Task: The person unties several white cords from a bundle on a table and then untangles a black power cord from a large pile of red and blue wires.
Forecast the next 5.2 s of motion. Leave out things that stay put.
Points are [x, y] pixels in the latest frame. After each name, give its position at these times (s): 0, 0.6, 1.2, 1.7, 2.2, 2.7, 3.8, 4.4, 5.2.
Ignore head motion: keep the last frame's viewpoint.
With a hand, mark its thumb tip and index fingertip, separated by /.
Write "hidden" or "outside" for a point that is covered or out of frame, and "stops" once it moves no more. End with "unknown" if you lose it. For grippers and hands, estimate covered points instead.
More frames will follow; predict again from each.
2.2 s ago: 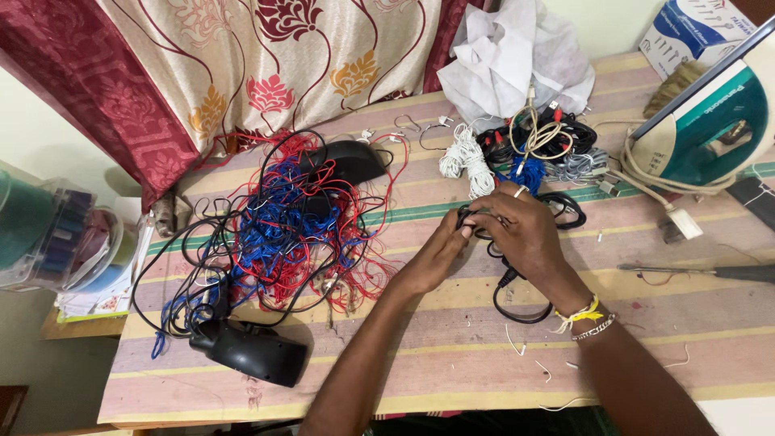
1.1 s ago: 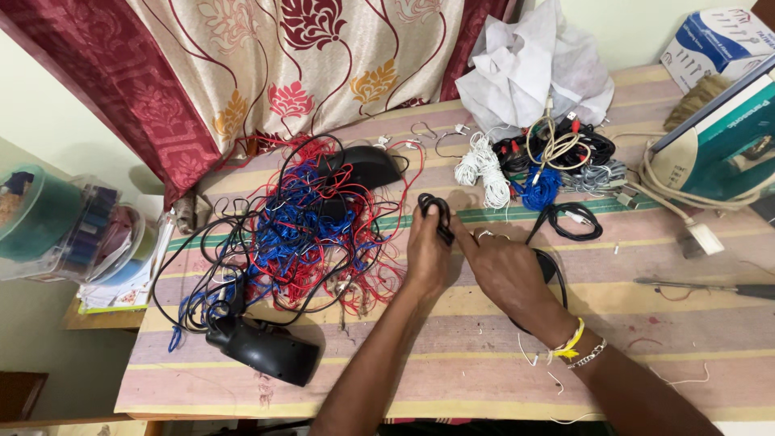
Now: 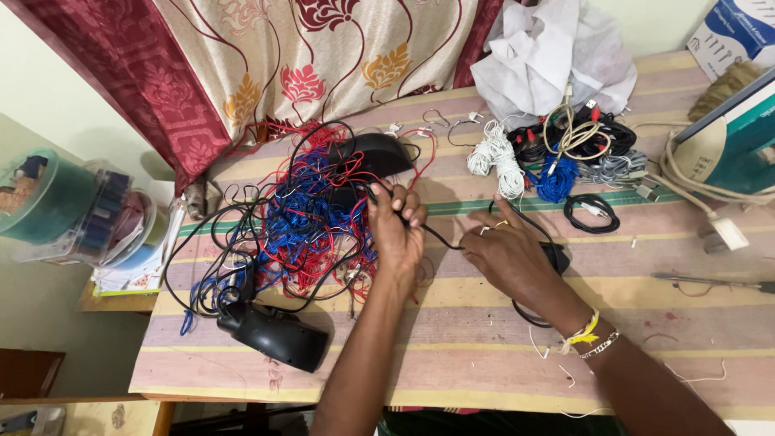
black power cord with plug: [409, 218] [413, 207] [467, 216] [483, 223] [516, 240] [461, 213] [434, 213] [414, 210] [488, 217]
left hand: [370, 183]/[388, 188] [392, 179]/[411, 190] [473, 204]/[466, 208] [483, 212]/[489, 219] [511, 245]/[501, 232] [453, 199]/[468, 209] [418, 188]/[428, 201] [394, 186]/[404, 194] [482, 234]/[487, 212]
right hand: [470, 251]/[467, 244] [479, 258]/[475, 210] [485, 250]/[486, 243] [483, 242]/[496, 224] [519, 235]/[513, 221] [501, 219]/[498, 205] [475, 241]/[471, 214] [487, 246]/[469, 226] [502, 232]/[501, 224]

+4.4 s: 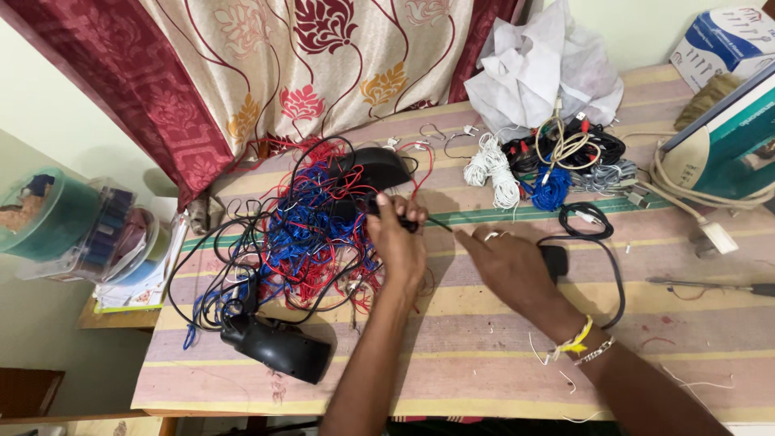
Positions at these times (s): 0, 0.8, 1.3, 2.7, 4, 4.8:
black power cord with plug: [406, 218] [478, 223] [493, 233] [450, 218] [464, 223] [449, 223]
left hand: [385, 195]/[395, 203] [473, 239]/[477, 218] [490, 245]/[494, 222] [450, 210]/[458, 206] [462, 227]/[467, 207] [436, 207]/[451, 207]
right hand: [478, 251]/[460, 233] [491, 237]/[491, 229] [507, 232]/[508, 218] [477, 250]/[461, 214] [475, 236]/[484, 226] [489, 236]/[468, 212]

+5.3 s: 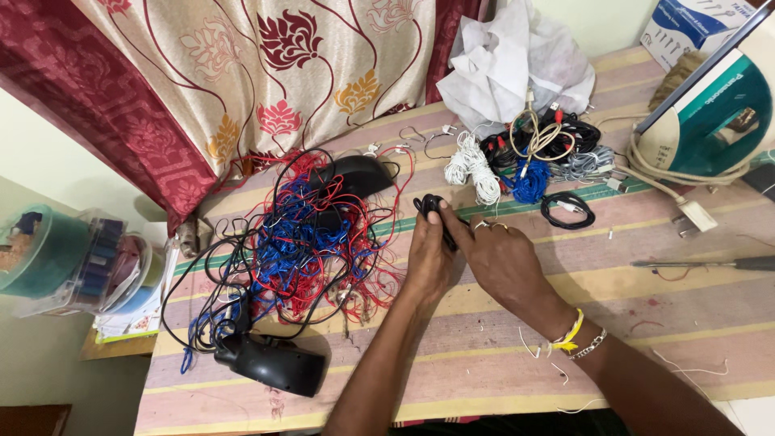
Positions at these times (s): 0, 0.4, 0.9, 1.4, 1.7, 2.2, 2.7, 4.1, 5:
black power cord with plug: [436, 218] [432, 224] [394, 225] [376, 222] [448, 225] [473, 221] [452, 219] [465, 220] [453, 212]
left hand: [434, 215]/[444, 209] [421, 213]/[436, 215] [356, 209]/[376, 207] [382, 206]/[376, 205] [436, 216]/[432, 205] [475, 244]/[463, 217] [471, 249]/[455, 212] [456, 242]/[445, 237] [443, 240]/[441, 224]
right hand: [471, 242]/[449, 207] [467, 245]/[449, 212] [450, 254]/[443, 231] [446, 287]/[425, 245] [455, 259]/[449, 227] [471, 226]/[468, 207] [464, 236]/[470, 205] [452, 236]/[452, 224] [493, 175]/[485, 151]

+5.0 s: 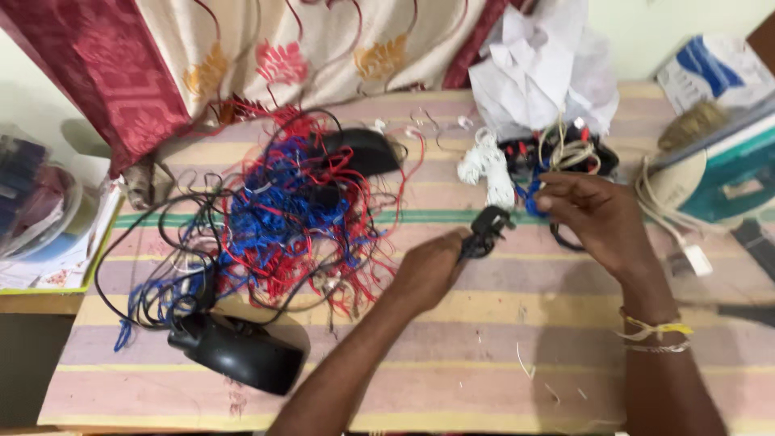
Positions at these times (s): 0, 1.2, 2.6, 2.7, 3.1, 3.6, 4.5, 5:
black power cord with plug: [482, 235] [461, 234] [505, 287] [505, 286] [518, 312] [523, 315] stops
left hand: [465, 262]/[465, 244] [468, 263]/[466, 247] [495, 326]/[494, 302] [496, 328]/[495, 305] [498, 343]/[488, 324] [497, 342]/[492, 319] [488, 338]/[492, 321] [485, 335]/[488, 316]
right hand: [540, 207]/[535, 181] [519, 186]/[512, 192] [481, 274]/[479, 269] [481, 275]/[478, 272] [497, 301]/[487, 291] [505, 321]/[493, 311] [505, 322]/[498, 318] [496, 323]/[488, 313]

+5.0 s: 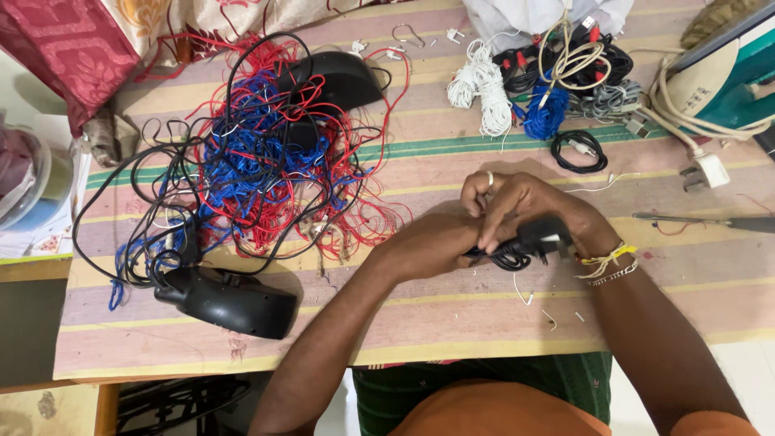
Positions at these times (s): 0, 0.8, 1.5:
black power cord with plug: [523, 245] [483, 173] [442, 160]
thin black twist tie: [477, 258] [471, 216] [466, 181]
left hand: [482, 266]/[485, 245] [485, 213]/[479, 181] [461, 186]/[457, 166]
right hand: [493, 254]/[484, 244] [485, 196]/[482, 191] [475, 187]/[486, 172]

